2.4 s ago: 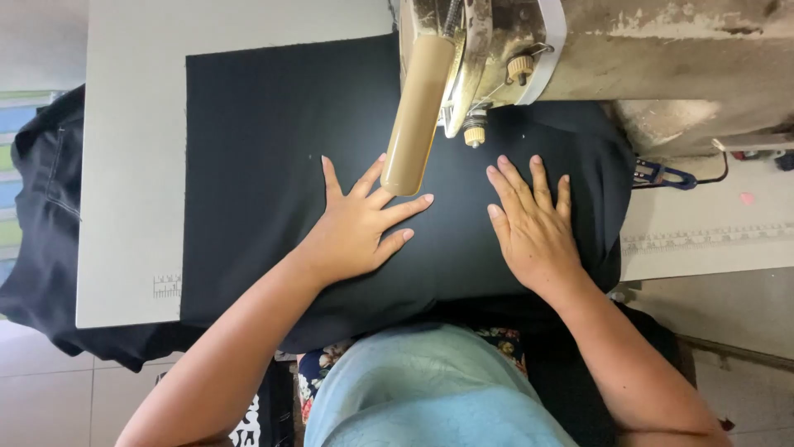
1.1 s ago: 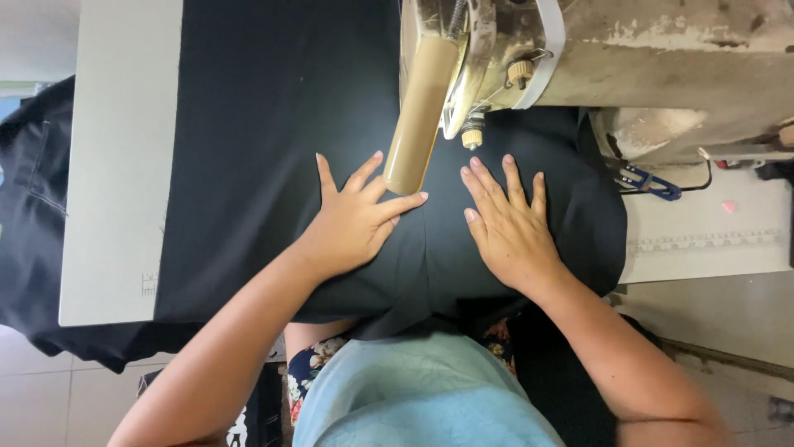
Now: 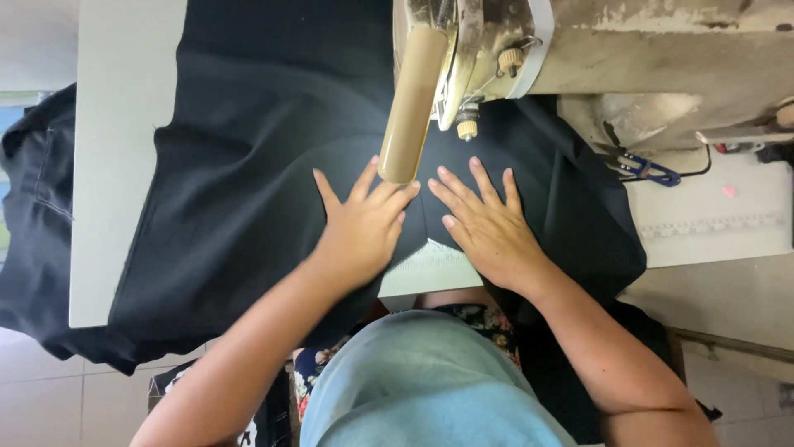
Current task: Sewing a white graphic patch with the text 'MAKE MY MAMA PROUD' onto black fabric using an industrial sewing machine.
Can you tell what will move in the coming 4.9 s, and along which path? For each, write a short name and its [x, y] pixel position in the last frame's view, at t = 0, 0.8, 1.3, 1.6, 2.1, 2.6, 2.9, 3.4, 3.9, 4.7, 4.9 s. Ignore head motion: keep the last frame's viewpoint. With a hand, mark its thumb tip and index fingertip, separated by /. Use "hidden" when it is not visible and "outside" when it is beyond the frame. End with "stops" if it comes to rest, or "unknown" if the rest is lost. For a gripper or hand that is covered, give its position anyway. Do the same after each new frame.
black fabric garment with white seams: [360, 161] [327, 155] [323, 147] [314, 133] [285, 114] [294, 91] [307, 79] [320, 233] [381, 203] [391, 202] [393, 200]
left hand: [400, 216]/[417, 188] [404, 199]/[411, 186] [399, 197]/[404, 196] [396, 182]/[400, 180] [390, 141]/[401, 137] [388, 31]/[409, 10] [377, 57]/[378, 26] [376, 186]/[387, 154] [407, 216]/[407, 172] [410, 202]/[399, 170] [399, 218]/[410, 183]
right hand: [446, 221]/[431, 186] [458, 198]/[440, 164] [465, 185]/[444, 160] [466, 163]/[451, 141] [484, 117]/[498, 123] [369, 269]/[344, 267] [297, 272]/[303, 247] [443, 233]/[433, 196] [504, 183]/[491, 151] [451, 195]/[432, 161] [450, 194]/[431, 159]

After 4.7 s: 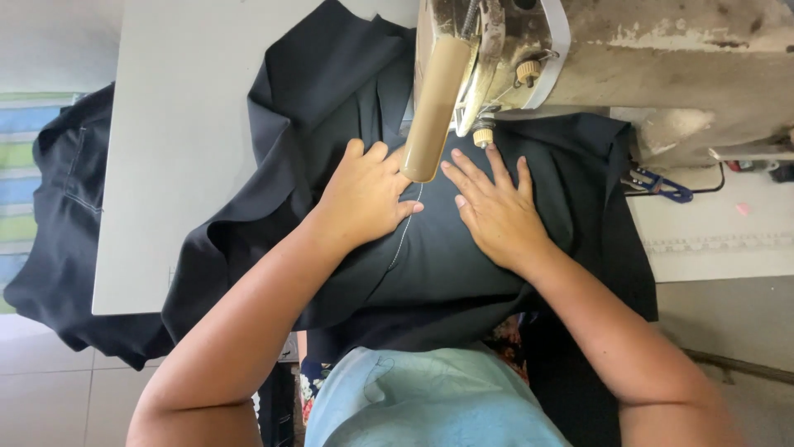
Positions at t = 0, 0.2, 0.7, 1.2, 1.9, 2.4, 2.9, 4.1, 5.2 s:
black fabric garment with white seams: [403, 205] [405, 202] [403, 192] [412, 170] [393, 190] [393, 188] [382, 173] [362, 116] [328, 25]
left hand: [422, 205]/[412, 174] [411, 221]/[423, 187] [416, 217]/[415, 181] [411, 246]/[420, 208] [403, 203]/[423, 185] [411, 223]/[433, 203] [401, 200]/[423, 192] [396, 188]/[416, 169] [384, 119]/[392, 85]
right hand: [462, 200]/[445, 166] [461, 199]/[443, 165] [461, 162]/[455, 146] [466, 218]/[454, 180] [476, 161]/[476, 146] [463, 200]/[443, 167] [460, 165]/[454, 136] [463, 146]/[473, 144] [567, 152]/[548, 142]

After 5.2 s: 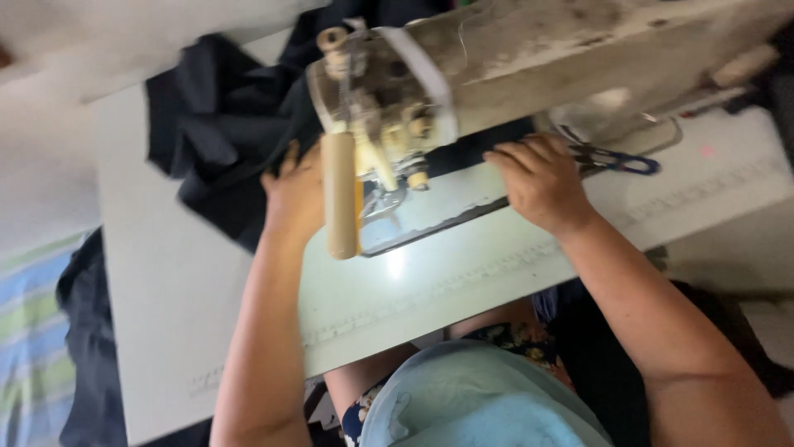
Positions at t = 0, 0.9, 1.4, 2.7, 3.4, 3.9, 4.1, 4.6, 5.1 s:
black fabric garment with white seams: [254, 124] [257, 235] [262, 289] [215, 280] [239, 266] [239, 273] [238, 272] [231, 283] [235, 286]
blue thread snips: [612, 159] [485, 212] [371, 217] [562, 150] stops
left hand: [335, 180]/[335, 147] [243, 256]/[223, 233] [271, 313]/[240, 305] [276, 172]/[256, 149] [342, 178]/[347, 171] [307, 159]/[306, 157] [295, 158]/[283, 150] [325, 190]/[319, 152] [322, 197]/[322, 164]
right hand: [506, 159]/[486, 156] [481, 220]/[493, 209] [379, 218]/[398, 222] [370, 356]/[366, 338] [700, 59]/[679, 68] [612, 95]/[604, 73] [420, 279]/[414, 242] [380, 399]/[347, 358] [352, 305]/[343, 263]

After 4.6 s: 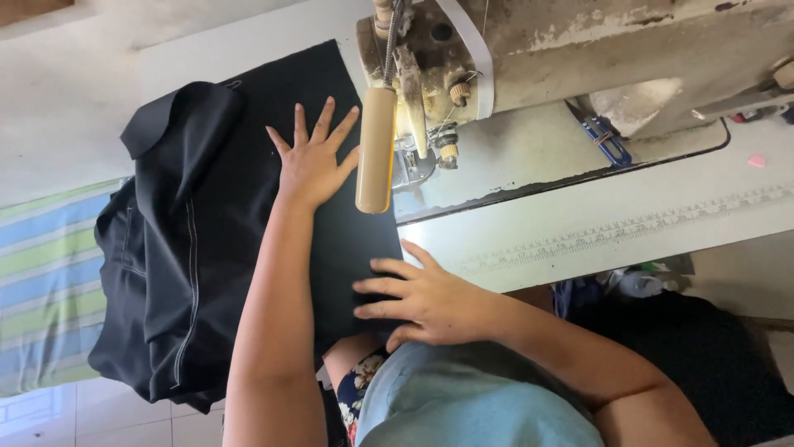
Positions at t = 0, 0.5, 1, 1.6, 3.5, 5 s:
black fabric garment with white seams: [261, 223] [265, 227] [317, 216] [313, 231] [299, 215] [299, 215]
black patch with white lettering: hidden hidden hidden hidden [235, 364] [392, 252]
left hand: [358, 151]/[356, 113] [353, 157]/[358, 125] [317, 138]/[297, 106] [281, 162]/[236, 137] [239, 392]/[243, 393] [334, 205]/[335, 200]
right hand: [387, 352]/[360, 311] [370, 264]/[366, 222] [497, 260]/[499, 235] [466, 146]/[467, 141] [522, 253]/[511, 214] [437, 225]/[429, 204]

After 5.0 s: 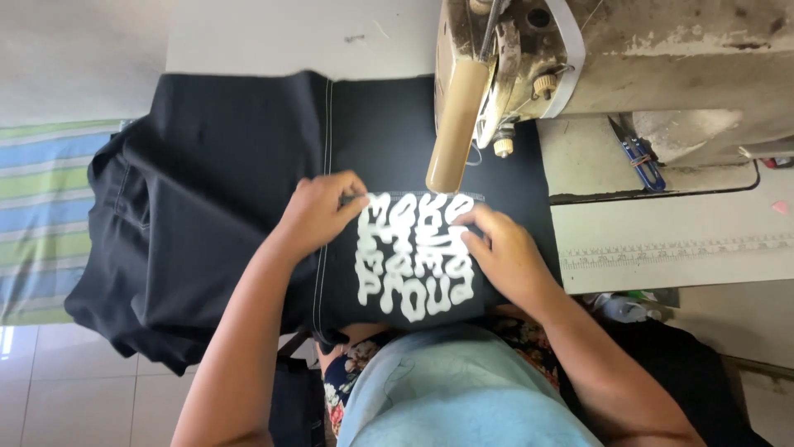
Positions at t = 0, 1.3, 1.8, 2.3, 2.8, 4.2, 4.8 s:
black fabric garment with white seams: [329, 199] [329, 199] [325, 200] [315, 200] [319, 202] [318, 193] [307, 196]
black patch with white lettering: [416, 255] [416, 240] [414, 240] [384, 243] [391, 251] [385, 242] [383, 242]
left hand: [363, 197]/[364, 192] [346, 187]/[338, 186] [347, 187]/[342, 153] [408, 221]/[426, 190] [438, 178]/[436, 168] [415, 216]/[428, 195] [418, 225]/[426, 192]
right hand: [466, 235]/[461, 212] [469, 209]/[468, 213] [461, 213]/[465, 205] [433, 220]/[433, 194] [439, 239]/[463, 245] [441, 222]/[454, 229] [437, 211]/[429, 181]

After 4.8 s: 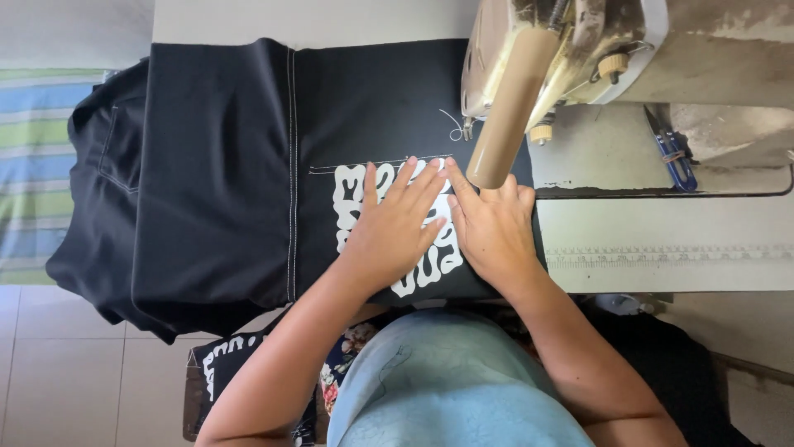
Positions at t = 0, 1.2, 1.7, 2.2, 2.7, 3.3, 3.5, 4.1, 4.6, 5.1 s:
black fabric garment with white seams: [316, 174] [328, 168] [325, 171] [327, 165] [320, 172] [330, 168] [333, 168] [332, 168] [316, 166] [310, 173]
black patch with white lettering: [395, 227] [414, 202] [410, 203] [411, 196] [409, 197] [410, 206] [409, 204] [408, 204] [409, 198] [408, 191]
left hand: [435, 212]/[444, 176] [465, 192]/[464, 150] [457, 192]/[459, 150] [298, 124]/[291, 88] [335, 136]/[331, 138] [452, 194]/[452, 156] [453, 191]/[448, 161] [452, 193]/[452, 167] [374, 186]/[375, 144] [369, 181]/[374, 141]
right hand: [456, 198]/[449, 164] outside [763, 211]/[781, 160] [421, 267]/[413, 253] [419, 265]/[411, 256] [458, 244]/[459, 232] [462, 234]/[489, 210] [468, 234]/[476, 233] [496, 252]/[471, 242] [497, 242]/[469, 239]

